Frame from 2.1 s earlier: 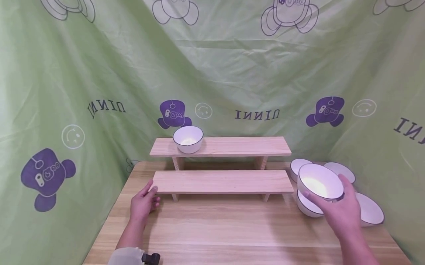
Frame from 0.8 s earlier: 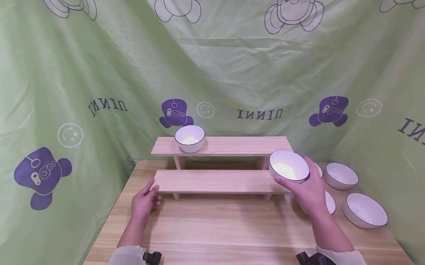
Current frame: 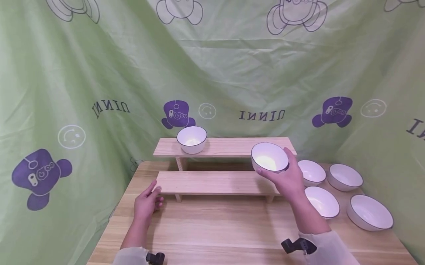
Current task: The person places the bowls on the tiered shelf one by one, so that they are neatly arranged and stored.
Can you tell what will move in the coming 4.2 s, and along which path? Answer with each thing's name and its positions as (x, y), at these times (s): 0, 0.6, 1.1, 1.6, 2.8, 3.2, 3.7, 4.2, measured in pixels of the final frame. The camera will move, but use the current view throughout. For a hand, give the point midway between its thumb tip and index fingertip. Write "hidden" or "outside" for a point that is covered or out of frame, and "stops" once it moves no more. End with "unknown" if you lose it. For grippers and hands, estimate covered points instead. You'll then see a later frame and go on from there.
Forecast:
white bowl with dark rim: (270, 159) (254, 151) (245, 147) (238, 144) (229, 139) stops
right hand: (274, 159) (257, 151) (248, 147) (242, 144) (232, 138) (233, 138) (233, 139) (237, 139)

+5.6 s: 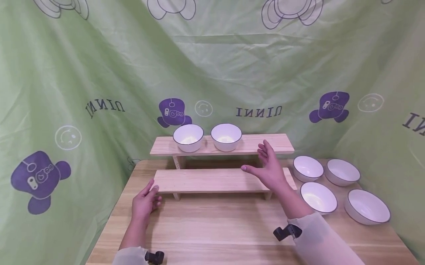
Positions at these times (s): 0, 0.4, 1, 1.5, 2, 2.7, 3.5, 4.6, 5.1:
right hand: (255, 153) (266, 160) (294, 172) (319, 186) (330, 201) (329, 206) (320, 202) (323, 200) (325, 194)

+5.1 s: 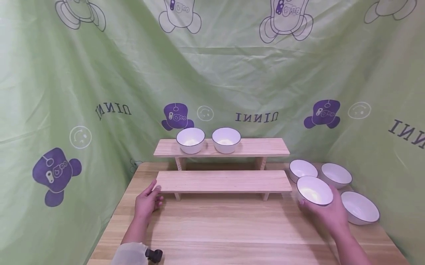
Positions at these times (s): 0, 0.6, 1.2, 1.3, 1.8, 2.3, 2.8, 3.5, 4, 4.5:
white bowl with dark rim: (314, 192) (312, 187) (307, 181) (305, 179) (297, 172) (290, 165) (284, 159) (275, 149) (270, 145) (265, 142)
right hand: (318, 194) (317, 188) (312, 182) (311, 181) (301, 174) (295, 167) (289, 160) (280, 149) (275, 146) (269, 142)

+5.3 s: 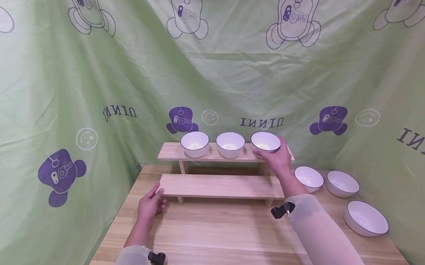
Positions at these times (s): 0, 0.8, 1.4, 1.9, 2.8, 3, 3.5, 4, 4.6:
right hand: (269, 143) (271, 143) (273, 144) (274, 145) (292, 152) (296, 154) (308, 159) (327, 168) (345, 174)

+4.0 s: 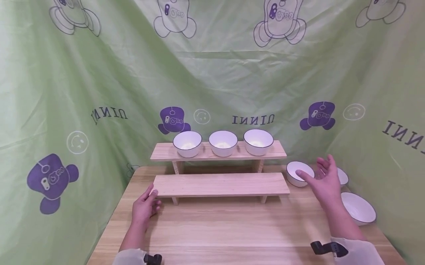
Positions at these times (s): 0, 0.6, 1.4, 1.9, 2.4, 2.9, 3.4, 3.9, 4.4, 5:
right hand: (317, 162) (333, 168) (350, 181) (361, 188) (368, 194) (368, 199) (365, 205) (366, 207) (359, 208) (358, 208)

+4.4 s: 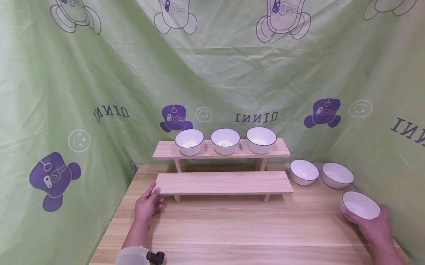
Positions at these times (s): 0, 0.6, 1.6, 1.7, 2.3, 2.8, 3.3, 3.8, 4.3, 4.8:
white bowl with dark rim: (360, 208) (359, 208) (357, 203) (356, 203) (351, 198) (342, 195) (333, 193) (323, 193) (316, 190) (310, 189)
right hand: (365, 208) (364, 208) (364, 206) (364, 205) (361, 201) (352, 198) (343, 196) (332, 194) (324, 192) (317, 192)

